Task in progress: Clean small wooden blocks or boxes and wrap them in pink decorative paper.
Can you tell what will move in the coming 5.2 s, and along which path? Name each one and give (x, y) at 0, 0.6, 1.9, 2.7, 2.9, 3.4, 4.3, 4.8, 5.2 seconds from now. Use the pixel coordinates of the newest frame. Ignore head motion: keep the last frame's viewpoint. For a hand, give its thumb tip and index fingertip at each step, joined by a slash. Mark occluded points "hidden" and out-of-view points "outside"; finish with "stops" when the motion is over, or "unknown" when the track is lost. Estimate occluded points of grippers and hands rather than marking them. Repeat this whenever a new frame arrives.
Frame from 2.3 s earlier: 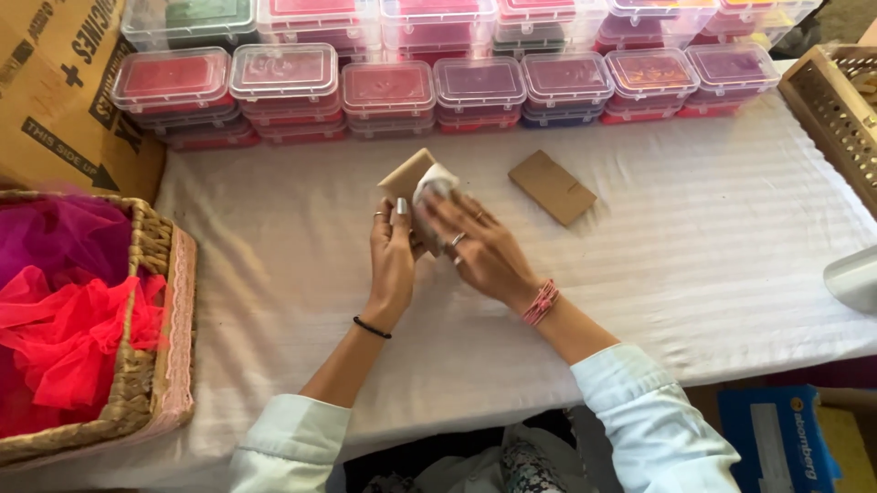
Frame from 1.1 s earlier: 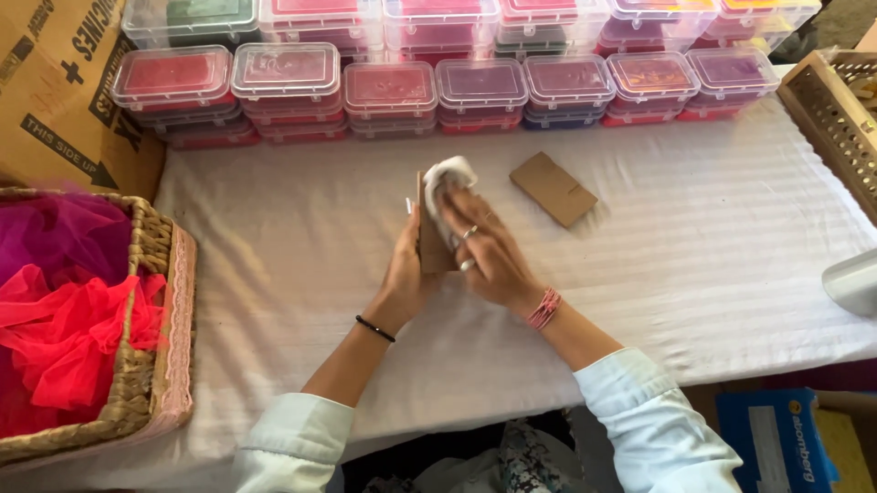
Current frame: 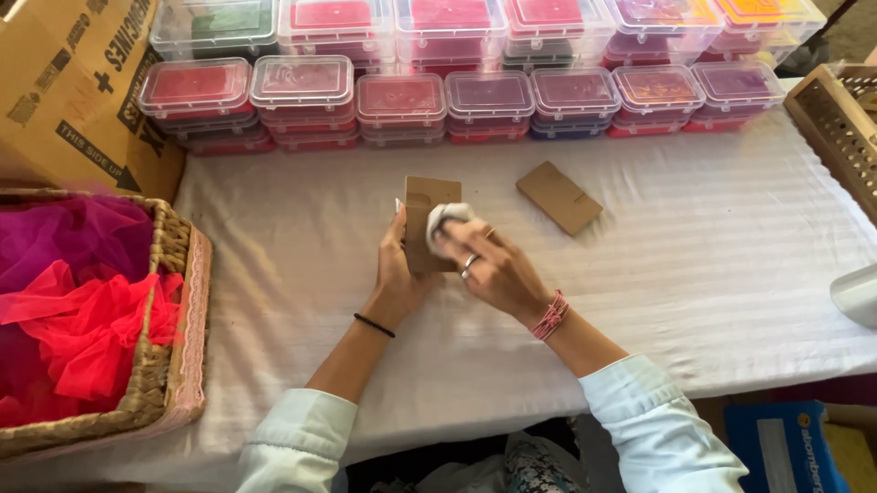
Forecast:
brown wooden block: (429, 222) (450, 254) (474, 267) (460, 238) (461, 237) (416, 207) (425, 222) (484, 285) (488, 263)
white wiping cloth: (448, 225) (463, 204) (480, 223) (490, 226) (492, 230) (469, 236) (453, 209) (494, 231) (529, 210)
left hand: (397, 207)/(434, 203) (430, 219)/(463, 224) (469, 236)/(466, 261) (435, 219)/(446, 235) (433, 219)/(442, 245) (392, 207)/(371, 186) (407, 223)/(427, 203) (477, 248)/(484, 272) (469, 236)/(491, 254)
right hand: (462, 257)/(435, 235) (468, 238)/(441, 217) (484, 229)/(478, 194) (485, 218)/(475, 206) (495, 207)/(484, 223) (462, 240)/(460, 230) (448, 267)/(433, 221) (488, 206)/(495, 221) (536, 175)/(516, 202)

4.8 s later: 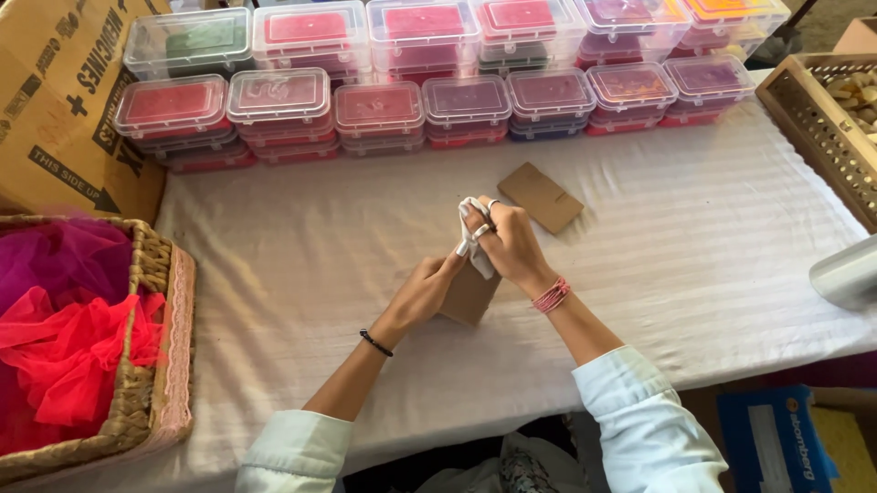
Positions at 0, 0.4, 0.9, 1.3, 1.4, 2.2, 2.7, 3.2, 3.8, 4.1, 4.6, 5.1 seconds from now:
brown wooden block: (469, 288) (470, 265) (399, 227) (437, 213) (439, 215) (422, 224) (414, 217) (402, 222) (387, 231) (423, 251) (407, 235) (414, 231)
brown wooden block: (541, 197) (541, 197) (541, 197) (541, 197) (541, 197) (541, 197) (541, 197) (541, 197) (541, 197) (541, 197) (536, 195) (479, 198)
white wiping cloth: (473, 234) (508, 212) (436, 251) (486, 215) (491, 211) (467, 230) (425, 235) (415, 243) (427, 238) (439, 211) (576, 224) (508, 215)
left hand: (459, 252)/(468, 275) (449, 240)/(474, 257) (365, 220)/(391, 234) (415, 222)/(428, 225) (424, 225)/(434, 228) (395, 220)/(405, 214) (388, 219)/(433, 208) (371, 213)/(425, 205) (355, 211)/(408, 195) (394, 216)/(435, 215) (375, 211)/(415, 201) (398, 215)/(415, 210)
right hand: (465, 210)/(474, 224) (512, 177)/(495, 204) (439, 251)/(429, 242) (486, 205)/(472, 208) (494, 200)/(478, 205) (455, 234)/(451, 224) (440, 280)/(406, 232) (430, 286)/(395, 261) (438, 278)/(407, 247) (445, 256)/(417, 220) (537, 187)/(573, 183) (501, 212)/(496, 197)

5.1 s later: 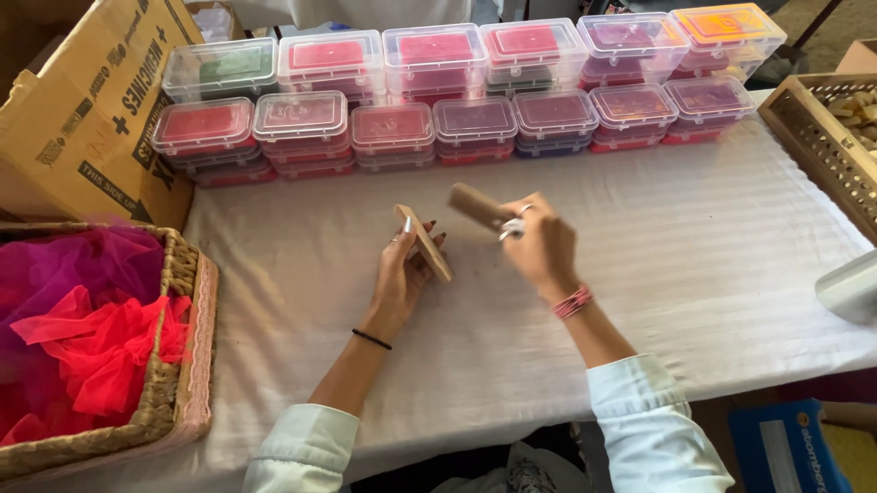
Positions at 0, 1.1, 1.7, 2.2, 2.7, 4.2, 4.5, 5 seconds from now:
brown wooden block: (484, 210) (425, 248) (435, 241) (434, 249) (432, 254) hidden hidden hidden
white wiping cloth: (513, 227) (465, 274) (473, 279) (464, 279) (464, 281) (446, 229) (451, 231) (454, 230)
left hand: (408, 227)/(425, 223) (416, 231)/(394, 202) (440, 246)/(418, 201) (433, 250)/(414, 201) (425, 247)/(414, 205) (415, 245)/(429, 235) (415, 248)/(424, 234) (409, 245)/(418, 236)
right hand: (506, 225)/(501, 210) (443, 275)/(436, 238) (450, 290)/(444, 236) (445, 298)/(439, 246) (441, 301)/(438, 248) (449, 283)/(422, 243) (459, 271)/(434, 235) (452, 276)/(432, 241)

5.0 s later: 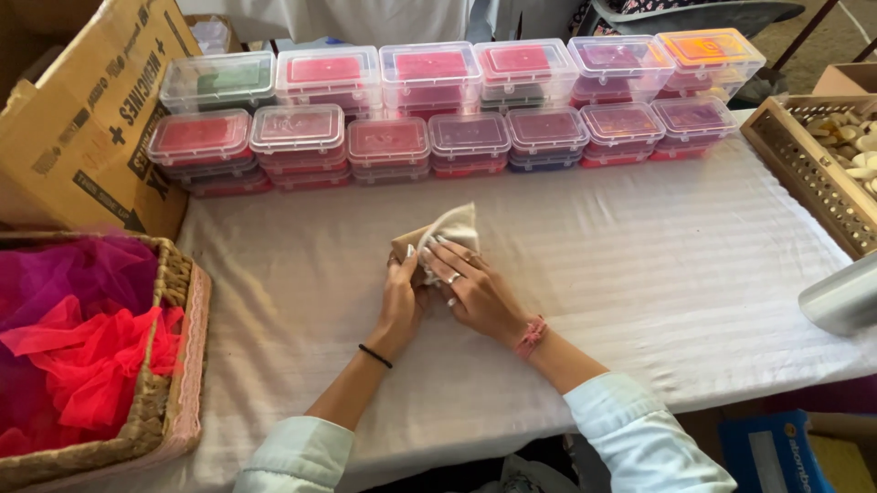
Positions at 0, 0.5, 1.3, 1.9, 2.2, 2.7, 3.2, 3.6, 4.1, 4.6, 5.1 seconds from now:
brown wooden block: (410, 246) (454, 263) (438, 271) (431, 275) stops
brown wooden block: hidden (456, 273) (440, 278) (420, 287) (420, 287) (420, 287) (420, 287) hidden hidden hidden hidden
white wiping cloth: (452, 236) (475, 241) (521, 218) (552, 229) stops
pink-red mesh wrapping sheet: (99, 356) (99, 356) (99, 356) (100, 333) (27, 340) (343, 260) (424, 206) (403, 233) (421, 247) (427, 243) (433, 246)
left hand: (408, 251)/(417, 242) (426, 248)/(431, 237) (415, 253)/(403, 249) (94, 327)/(60, 323) (47, 332)/(29, 337) (322, 355)/(211, 295) (372, 219)/(379, 210) (363, 205)/(369, 184) (370, 213)/(403, 201) (316, 209)/(320, 207) (319, 234)/(283, 210)
right hand: (450, 281)/(431, 247) (470, 243)/(462, 235) (525, 224)/(521, 196) (450, 253)/(449, 229) (407, 285)/(401, 276) (341, 303)/(325, 282) (494, 208)/(489, 215) (456, 265)/(452, 249) (472, 257)/(473, 257) (492, 216)/(497, 226) (503, 210)/(509, 216)

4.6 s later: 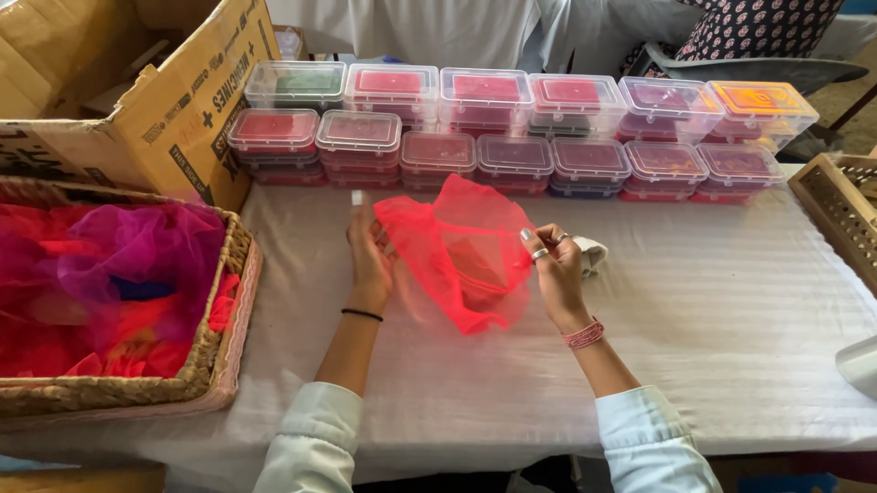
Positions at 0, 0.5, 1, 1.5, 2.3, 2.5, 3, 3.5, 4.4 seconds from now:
brown wooden block: (476, 274) (476, 274) (476, 274) (474, 271) (528, 230) (516, 241) (503, 251) (499, 251) (526, 221)
brown wooden block: hidden hidden hidden (471, 278) (547, 232) (528, 242) (494, 258) (491, 259) (516, 225)
pink-red mesh wrapping sheet: (459, 253) (464, 258) (441, 255) (414, 237) (470, 275) (470, 271) (484, 299) (452, 293) (444, 283)
left hand: (360, 210)/(362, 209) (358, 234)/(329, 208) (480, 274)/(475, 240) (437, 236)/(436, 219) (519, 354)/(517, 323) (522, 329)/(516, 306) (427, 250)/(429, 243) (393, 220)/(375, 202) (506, 348)/(508, 329)
right hand: (524, 235)/(528, 245) (535, 231)/(540, 238) (526, 237)/(514, 236) (473, 300)/(494, 260) (550, 257)/(516, 228) (532, 257)/(510, 240) (506, 281)/(509, 242) (503, 286)/(517, 235) (527, 252)/(536, 214)

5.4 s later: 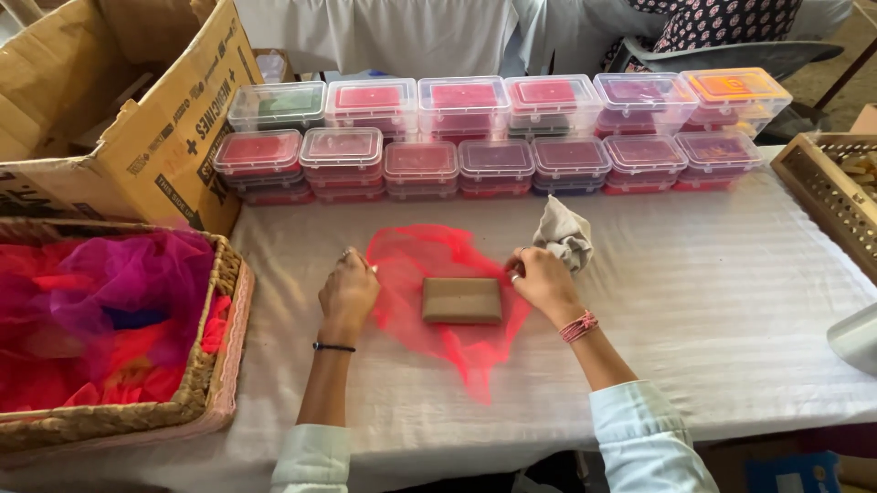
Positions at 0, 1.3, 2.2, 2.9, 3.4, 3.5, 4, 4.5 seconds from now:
brown wooden block: (462, 299) (459, 272) (456, 271) (461, 282) (475, 286) stops
brown wooden block: (462, 314) (454, 281) (452, 282) (460, 296) (475, 300) stops
pink-red mesh wrapping sheet: (441, 294) (440, 279) (446, 285) (446, 285) (446, 276) (445, 276) (460, 281) (469, 290)
left hand: (377, 270)/(363, 266) (402, 278)/(378, 252) (422, 265)/(421, 262) (432, 254)/(433, 239) (454, 351)/(459, 327) (451, 354)/(453, 339) (451, 364)/(452, 360) (431, 334)/(408, 274)
right hand: (506, 275)/(505, 269) (467, 302)/(474, 258) (459, 307)/(473, 259) (478, 309)/(469, 259) (495, 251)/(495, 230) (494, 256)/(493, 237) (524, 261)/(519, 248) (485, 280)/(482, 255)

